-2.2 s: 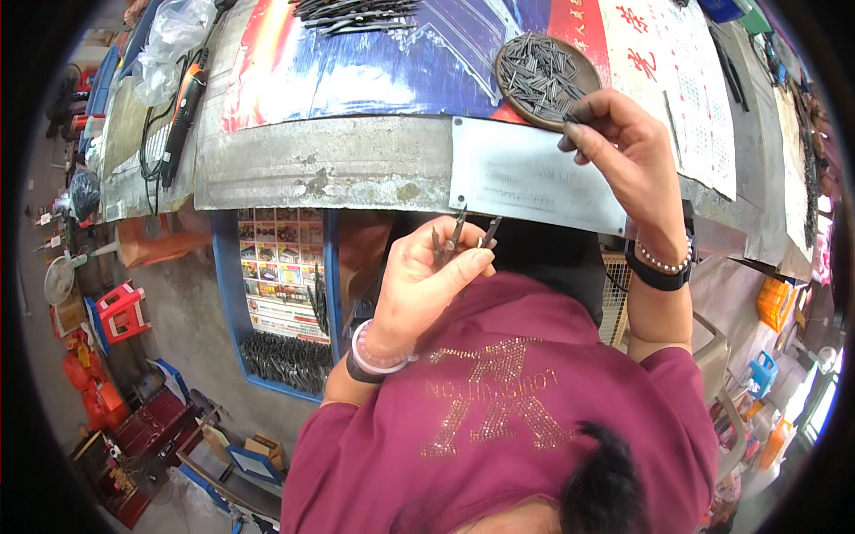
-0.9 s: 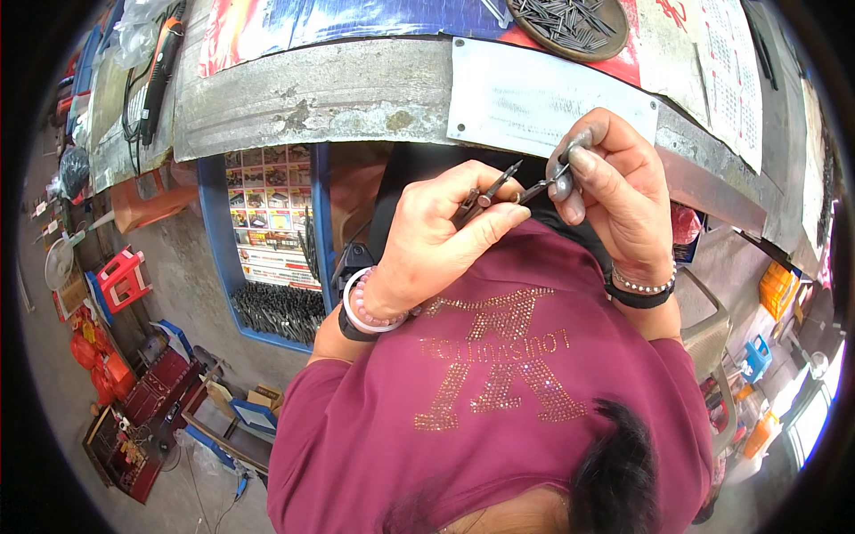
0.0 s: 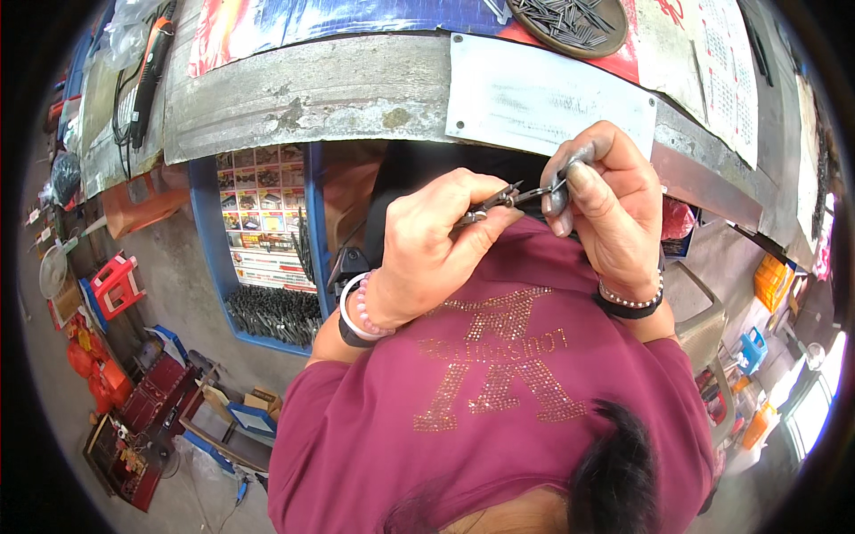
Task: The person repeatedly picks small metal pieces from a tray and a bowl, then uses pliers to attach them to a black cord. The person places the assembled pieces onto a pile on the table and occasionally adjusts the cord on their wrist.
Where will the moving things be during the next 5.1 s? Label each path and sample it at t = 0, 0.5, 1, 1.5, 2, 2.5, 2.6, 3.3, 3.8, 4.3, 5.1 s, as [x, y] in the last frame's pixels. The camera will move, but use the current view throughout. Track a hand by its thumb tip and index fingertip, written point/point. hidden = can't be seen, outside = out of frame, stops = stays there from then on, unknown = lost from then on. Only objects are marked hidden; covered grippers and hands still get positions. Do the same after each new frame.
bunch of black drawing compasses: [492, 204] [490, 206] [497, 244] [493, 249] [490, 243] [486, 241] [489, 249] [480, 245] [461, 218] [448, 208] [491, 200]
slim silver metal tool: [699, 77] [699, 77] [699, 77] [699, 77] [699, 77] [699, 77] [699, 77] [699, 77] [699, 77] [710, 81] [727, 87]
small gray lead piece: [550, 188] [549, 192] [542, 203] [541, 217] [538, 211] [538, 212] [537, 214] [533, 216] [599, 163] hidden hidden
left hand: [510, 212]/[501, 193] [502, 213]/[500, 194] [485, 222]/[493, 193] [479, 242]/[498, 216] [498, 234]/[497, 216] [499, 237]/[498, 218] [499, 237]/[495, 221] [498, 243]/[491, 232] [491, 221]/[482, 212] [465, 212]/[463, 204] [513, 216]/[503, 206]
right hand: [576, 160]/[574, 160] [569, 162]/[568, 161] [555, 186]/[559, 188] [558, 196]/[564, 196] [553, 196]/[558, 194] [554, 199]/[558, 200] [552, 197]/[556, 199] [548, 200]/[553, 202] [613, 153]/[617, 155] [609, 21]/outside [706, 117]/[704, 90]

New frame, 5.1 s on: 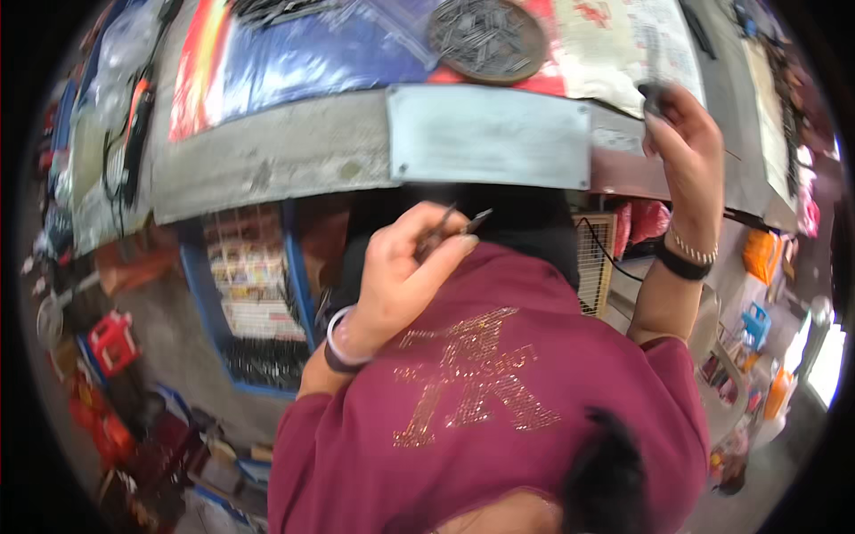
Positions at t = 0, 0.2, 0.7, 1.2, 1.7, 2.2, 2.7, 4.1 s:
bunch of black drawing compasses: [444, 231] [454, 236] [454, 243] [456, 246] [460, 246] [431, 233] [423, 239] [447, 236]
slim silver metal tool: [653, 73] [621, 174] [584, 189] [580, 205] [582, 237] [606, 69] hidden [625, 75]
left hand: [465, 242]/[456, 235] [479, 245]/[471, 236] [476, 251]/[468, 242] [475, 253]/[466, 241] [468, 250]/[465, 240] [449, 232]/[449, 226] [441, 240]/[435, 237] [458, 245]/[449, 233]
right hand: [640, 110]/[636, 84] [606, 178]/[609, 163] [546, 200]/[557, 192] [530, 222]/[539, 211] [525, 233]/[536, 227] [613, 95]/[620, 92] [569, 88]/[574, 73] [788, 364]/[772, 380]

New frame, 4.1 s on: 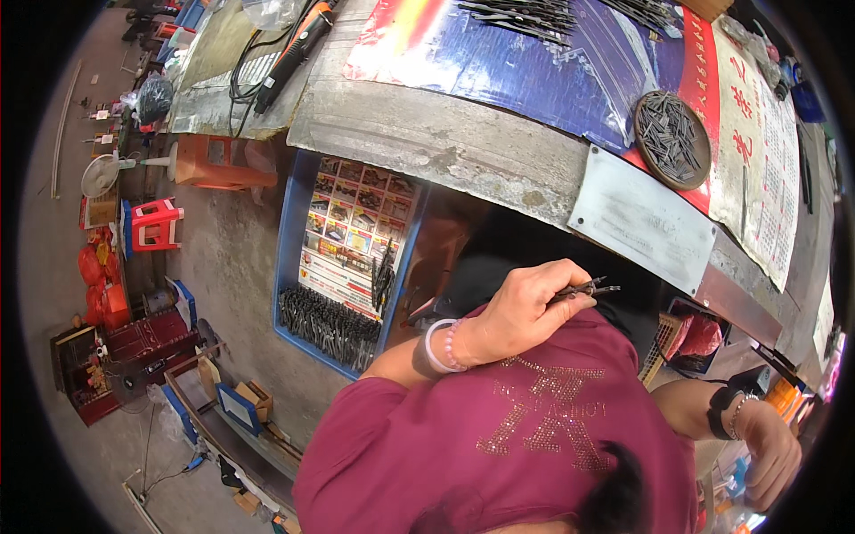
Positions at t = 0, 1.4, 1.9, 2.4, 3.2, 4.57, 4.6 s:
bunch of black drawing compasses: [581, 290] [537, 275] [575, 295] [586, 313] [587, 332] stops
small gray lead piece: hidden hidden hidden [648, 322] [620, 334] stops
left hand: [587, 301]/[584, 288] [556, 285]/[555, 275] [587, 304]/[590, 287] [601, 324]/[599, 311] [575, 330]/[590, 324] [590, 327]/[596, 315] [590, 326]/[594, 315]

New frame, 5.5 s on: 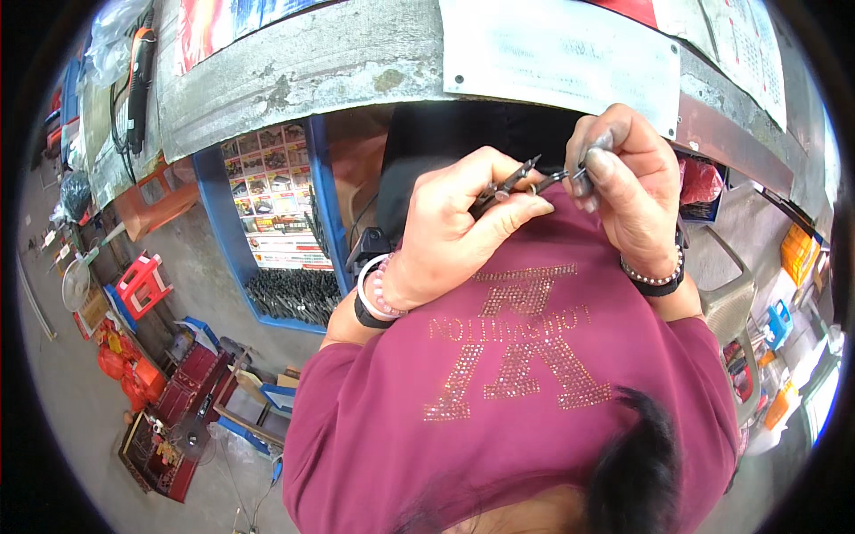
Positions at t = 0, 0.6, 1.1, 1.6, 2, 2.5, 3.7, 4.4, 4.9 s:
bunch of black drawing compasses: [502, 188] [510, 193] [522, 207] [532, 233] [540, 254] [511, 253] hidden hidden hidden
small gray lead piece: [577, 174] [569, 177] [563, 184] hidden hidden hidden hidden hidden hidden
left hand: [538, 203]/[523, 190] [531, 204]/[521, 192] [507, 211]/[520, 189] [546, 245]/[543, 233] [550, 264]/[541, 254] [540, 263]/[536, 247] unknown
right hand: [590, 148]/[593, 150] [577, 163]/[582, 155] [569, 179]/[586, 183] [601, 190]/[603, 196] [589, 239]/[595, 247] [619, 213]/[600, 225] [650, 113]/[666, 114] [650, 120]/[664, 121] [650, 113]/[667, 114]

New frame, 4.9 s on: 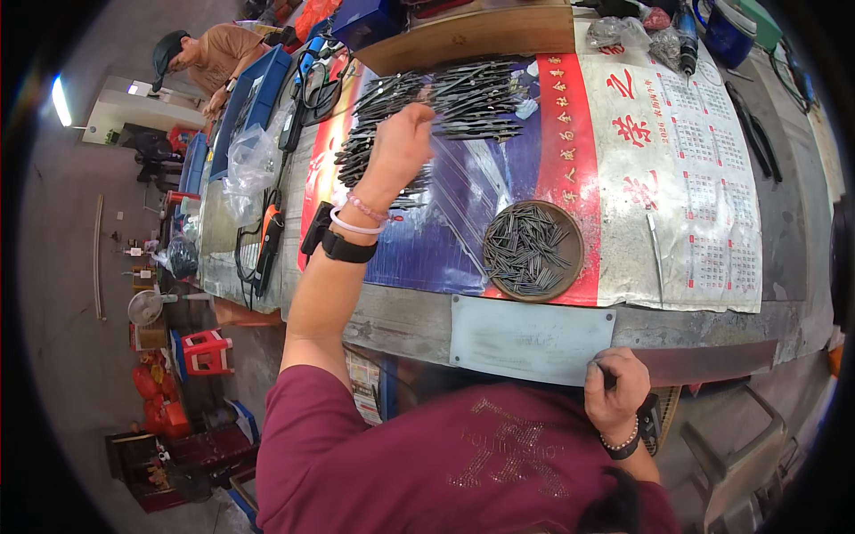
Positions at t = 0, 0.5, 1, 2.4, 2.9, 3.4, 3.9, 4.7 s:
left hand: [426, 123]/[429, 117] [437, 131]/[436, 118] [507, 495]/[531, 485] [465, 490]/[492, 479] [374, 432]/[407, 423] [359, 395]/[360, 389] [382, 394]/[379, 390] [364, 388]/[359, 380]
right hand: [589, 363]/[599, 364] [589, 360]/[599, 361] [592, 351]/[603, 352] [607, 349]/[615, 351] [629, 346]/[631, 341] [606, 344]/[602, 341] [554, 349]/[554, 349] [549, 348]/[549, 346]

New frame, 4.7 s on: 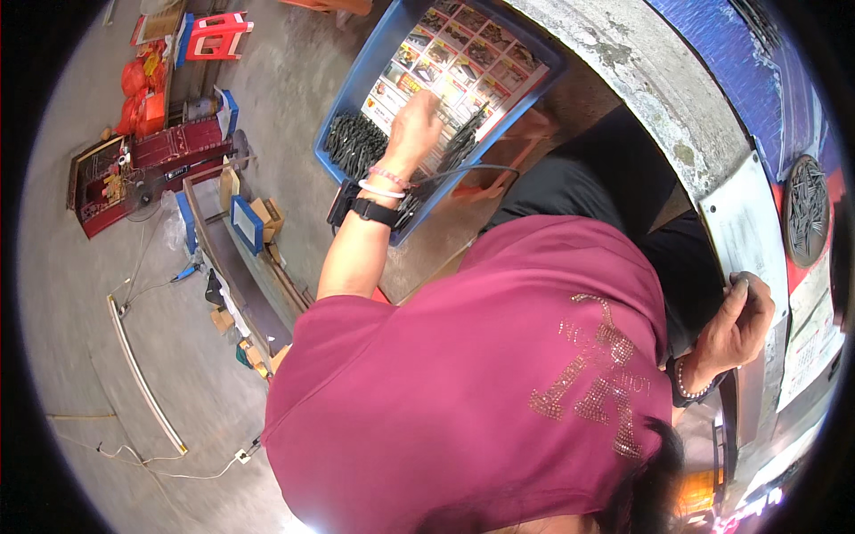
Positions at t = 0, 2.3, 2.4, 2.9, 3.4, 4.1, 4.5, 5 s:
bunch of black drawing compasses: hidden [703, 93] [703, 87] [711, 103] [705, 108] [691, 78] [686, 72] [680, 65]
left hand: [435, 114]/[434, 101] [701, 33]/[701, 29] [696, 25]/[695, 20] [709, 41]/[713, 39] [708, 42]/[711, 36] [695, 9]/[702, 6] [704, 14]/[708, 6] outside
right hand: [742, 282]/[744, 281] [598, 250]/[615, 221] [612, 255]/[639, 233] [552, 306]/[591, 311] [541, 336]/[580, 314] [516, 349]/[568, 327] [548, 340]/[597, 323] [623, 262]/[639, 273]

